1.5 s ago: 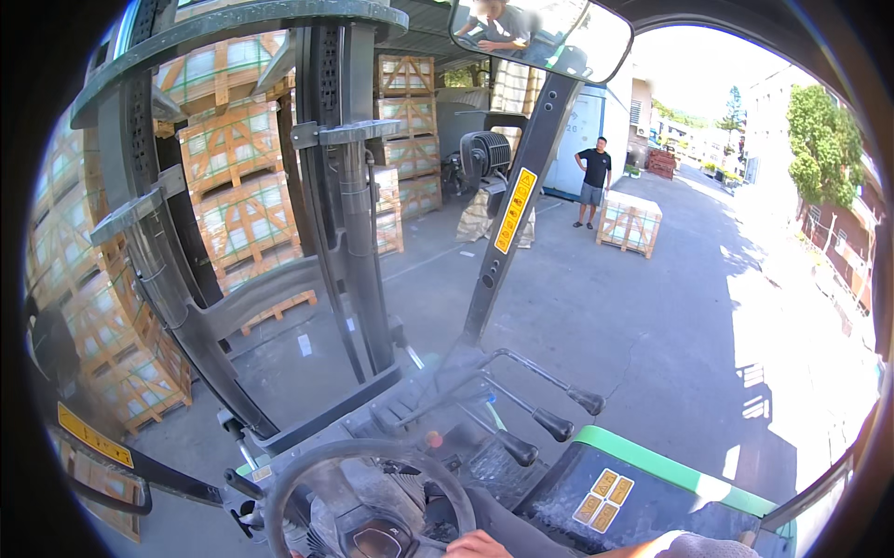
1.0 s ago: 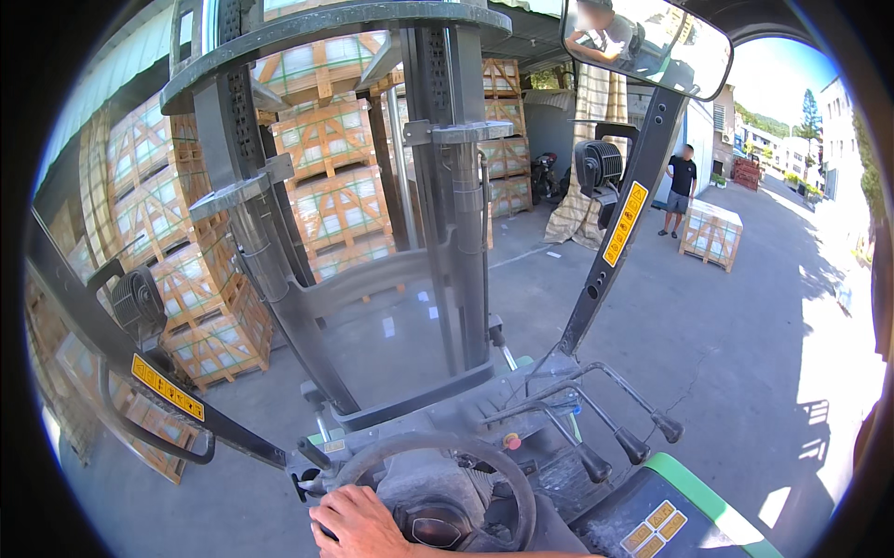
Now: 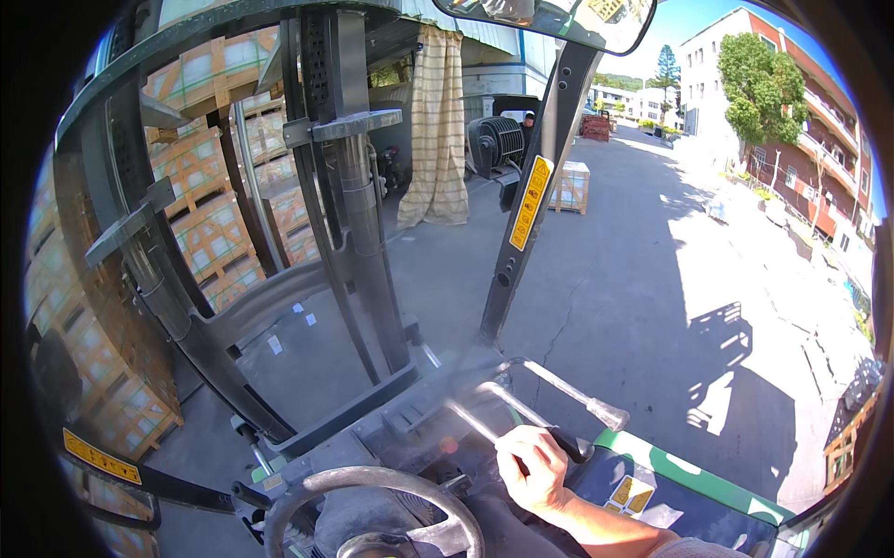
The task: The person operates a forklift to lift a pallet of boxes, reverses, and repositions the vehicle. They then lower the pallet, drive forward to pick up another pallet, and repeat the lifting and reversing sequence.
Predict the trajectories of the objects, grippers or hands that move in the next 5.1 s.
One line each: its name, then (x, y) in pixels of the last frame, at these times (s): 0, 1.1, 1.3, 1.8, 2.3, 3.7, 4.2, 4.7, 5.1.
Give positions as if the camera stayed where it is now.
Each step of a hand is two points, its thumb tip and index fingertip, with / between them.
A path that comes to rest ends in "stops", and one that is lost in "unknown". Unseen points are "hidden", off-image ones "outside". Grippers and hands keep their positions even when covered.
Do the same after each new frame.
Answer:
forklift steering wheel: (374, 537) (374, 537) (374, 537) (374, 537) (374, 537) (374, 537) (374, 537) (374, 537) outside
lift lever with black knob: (520, 458) (485, 489) (488, 504) (472, 527) (452, 554) outside outside outside hidden
wooden pallet crate of boxes: (212, 73) (139, 141) (136, 179) (158, 250) (146, 266) (169, 371) (171, 387) (176, 393) (156, 406)
left hand: (272, 507)/(283, 525) (257, 553)/outside outside outside outside outside outside outside (204, 552)/(211, 557)
right hand: (503, 450)/(505, 445) (435, 506)/(434, 508) (431, 519)/(431, 519) (416, 540)/(416, 539) outside outside outside outside unknown

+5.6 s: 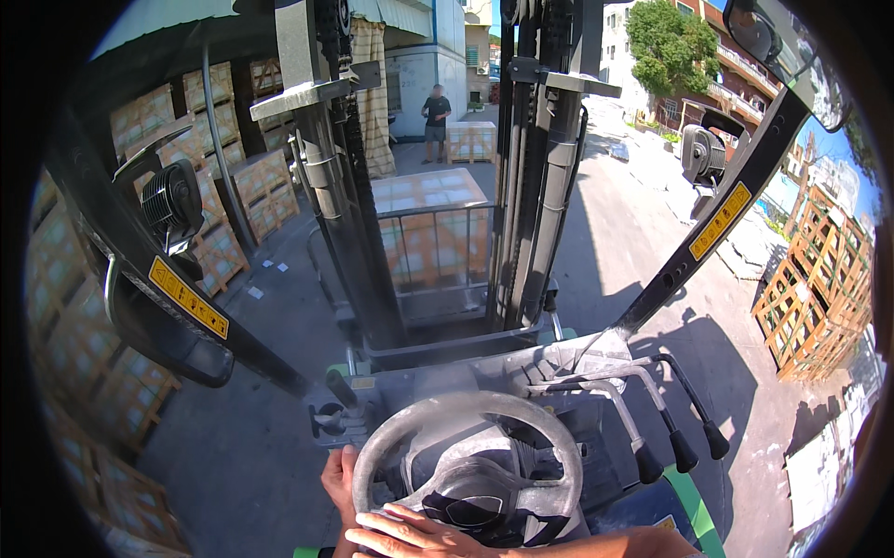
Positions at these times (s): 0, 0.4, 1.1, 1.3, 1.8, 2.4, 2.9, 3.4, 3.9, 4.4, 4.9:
forklift steering wheel: (468, 488) (463, 483) (445, 472) (448, 468) (492, 443) (446, 439) (416, 434) (394, 427) (389, 418) (397, 405) (422, 402)
wooden pallet crate of boxes: (430, 227) (434, 229) (460, 225) (452, 227) (400, 243) (408, 235) (419, 228) (399, 229) (363, 222) (331, 217) (337, 211)
left hand: (347, 448)/(357, 467) (337, 447)/(350, 467) (343, 438)/(358, 461) (345, 437)/(360, 459) (361, 433)/(374, 447) (333, 410)/(345, 429) (317, 398)/(327, 406) (296, 379)/(309, 399) (290, 363)/(299, 380) (296, 341)/(302, 357) (303, 328)/(309, 342)
right hand: outside (367, 464)/(373, 454) (525, 462)/(534, 461) outside (478, 550)/(484, 551) (390, 537)/(391, 535) (307, 394)/(311, 388) (307, 355)/(312, 361) (248, 373)/(252, 375) (332, 347)/(332, 352) (342, 379)/(341, 382)

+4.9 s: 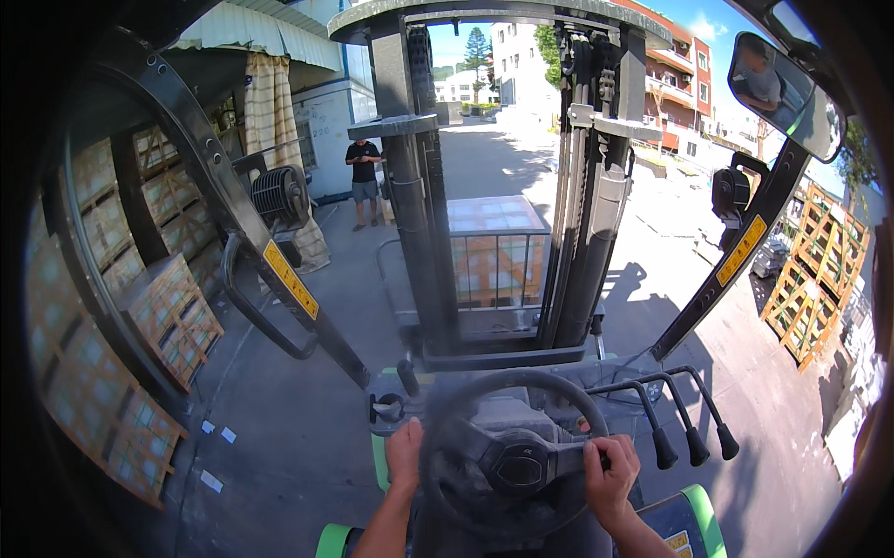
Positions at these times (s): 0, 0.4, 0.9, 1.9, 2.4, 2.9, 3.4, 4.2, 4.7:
forklift steering wheel: (515, 456) (505, 433) (502, 414) (538, 386) (533, 378) (546, 372) (557, 366) (551, 367) (564, 356)
wooden pallet crate of boxes: (496, 251) (468, 245) (484, 230) (530, 223) (541, 220) (542, 220) (536, 217) (544, 218) (536, 218)
left hand: (411, 418)/(416, 435) (415, 399)/(423, 413) (413, 381)/(419, 396) (444, 370)/(448, 389) (447, 361)/(451, 380) (450, 363)/(453, 380) (458, 365)/(460, 380) stops
right hand: (574, 449)/(580, 452) (454, 501)/(459, 500) (408, 409)/(415, 409) (480, 433)/(481, 426) (462, 367)/(466, 364) (478, 355)/(481, 353) (593, 329)/(597, 327) (515, 413)/(512, 398) (666, 346)/(670, 335)

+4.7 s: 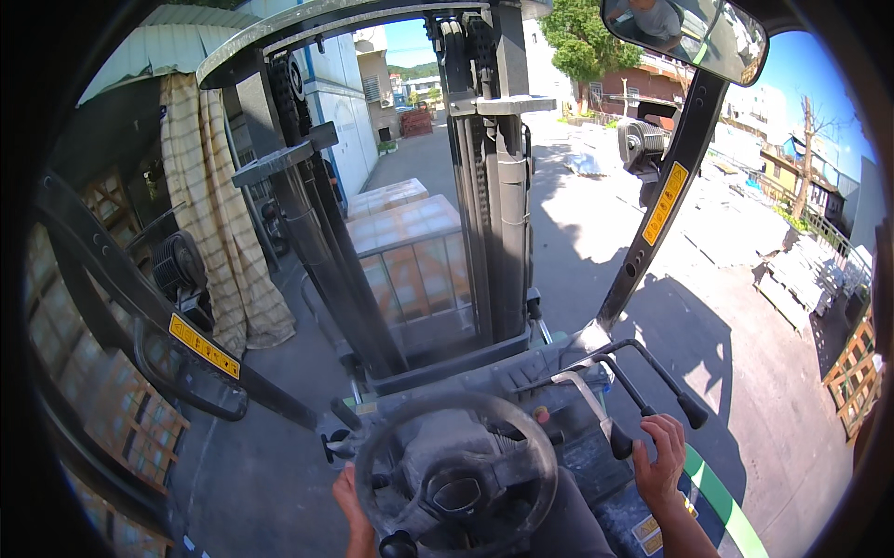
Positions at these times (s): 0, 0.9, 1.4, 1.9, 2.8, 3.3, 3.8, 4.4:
lift lever with black knob: (617, 439) (606, 400) (617, 433) stops
tilt lever with black knob: (654, 424) (654, 424) (658, 423) (650, 361) (649, 339) (649, 340) hidden hidden
wooden pallet crate of boxes: (412, 258) (411, 266) (410, 260) (414, 261) (413, 266) (393, 264) stops
left hand: (346, 463)/(362, 479) (348, 469)/(366, 488) (347, 468)/(365, 486) (346, 465)/(364, 483) (351, 465)/(366, 482) (361, 487)/(381, 492) (373, 486)/(388, 489) (373, 487)/(392, 490)
right hand: (643, 439)/(649, 425) (610, 392)/(609, 385) (666, 432)/(673, 417) (655, 356)/(654, 352) (647, 328)/(647, 329) (648, 331)/(649, 332) (600, 477)/(615, 448) (373, 507)/(362, 502)

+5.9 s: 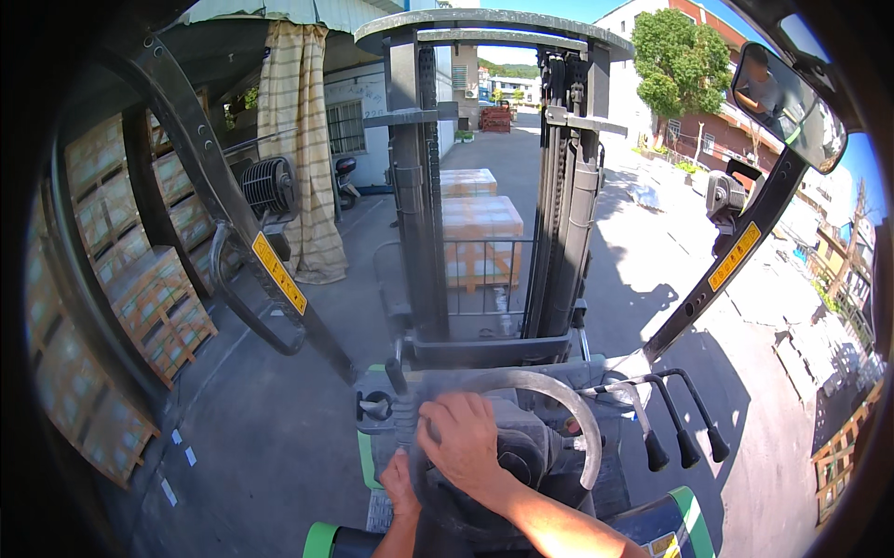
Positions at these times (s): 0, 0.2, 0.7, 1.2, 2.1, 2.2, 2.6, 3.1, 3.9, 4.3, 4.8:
forklift steering wheel: (506, 455) (514, 462) (546, 466) (585, 479) (635, 460) (641, 459) (662, 443) (666, 460) stops
lift lever with black knob: (655, 452) (655, 452) (655, 452) (655, 452) (655, 452) (655, 452) (655, 452) (743, 402) (742, 426) (743, 423) (753, 426)
left hand: (400, 451)/(411, 460) (412, 460)/(416, 470) (427, 467)/(439, 472) (455, 480)/(466, 484) (489, 503)/(500, 519) (493, 505)/(504, 522) (494, 506)/(509, 521) (490, 510)/(510, 529) (512, 497)/(520, 501) (518, 501)/(527, 504) (514, 516)/(522, 520)
right hand: (426, 423)/(427, 411) (410, 468)/(409, 453) (454, 535)/(453, 527) outside/(501, 551) outside/(588, 557) outside/(597, 557) (672, 518)/(677, 491) (732, 409)/(737, 385) (730, 443)/(733, 424) (733, 439)/(736, 421) (743, 431)/(749, 412)

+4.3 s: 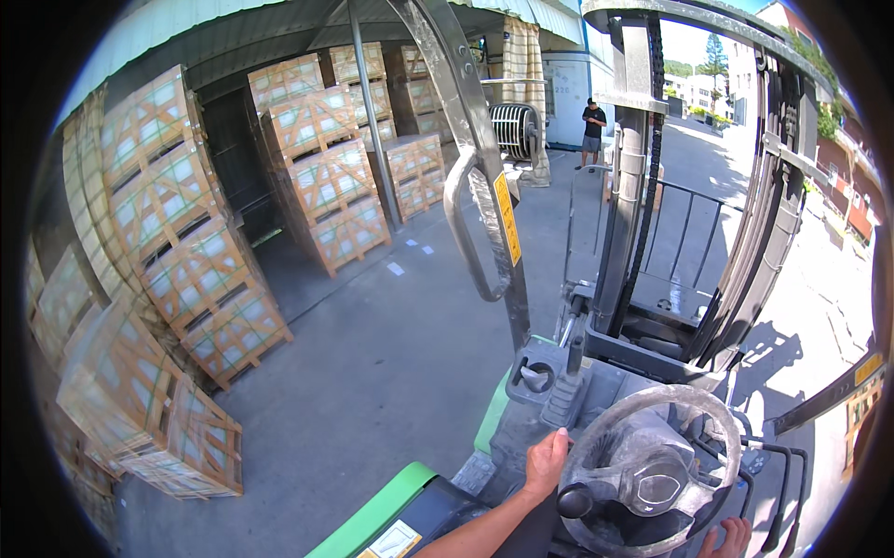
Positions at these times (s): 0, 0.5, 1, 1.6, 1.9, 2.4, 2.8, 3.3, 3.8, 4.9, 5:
forklift steering wheel: (650, 474) (650, 474) (650, 474) (650, 474) (658, 485) (614, 480) (622, 468) (646, 473) (664, 470) (721, 465) (730, 462)
lift lever with black knob: (731, 530) (710, 533) outside (733, 557) (772, 512) stops
left hand: (561, 431)/(567, 441) (551, 439)/(556, 450) (544, 441)/(547, 462) (553, 444)/(557, 455) (552, 443)/(552, 458) (535, 396)/(539, 412) (547, 468)/(549, 476) (580, 528)/(574, 533) (602, 518)/(597, 524) (657, 442)/(651, 442) (663, 440)/(658, 447)
right hand: (710, 529)/(726, 519) (709, 520)/(723, 509) (722, 548)/(746, 534) (735, 539)/(751, 531) (696, 522)/(722, 496) (520, 535)/(525, 524) (652, 534)/(668, 528) (552, 494)/(557, 484) (717, 392)/(719, 387) (707, 549)/(712, 544) (721, 546)/(726, 540)

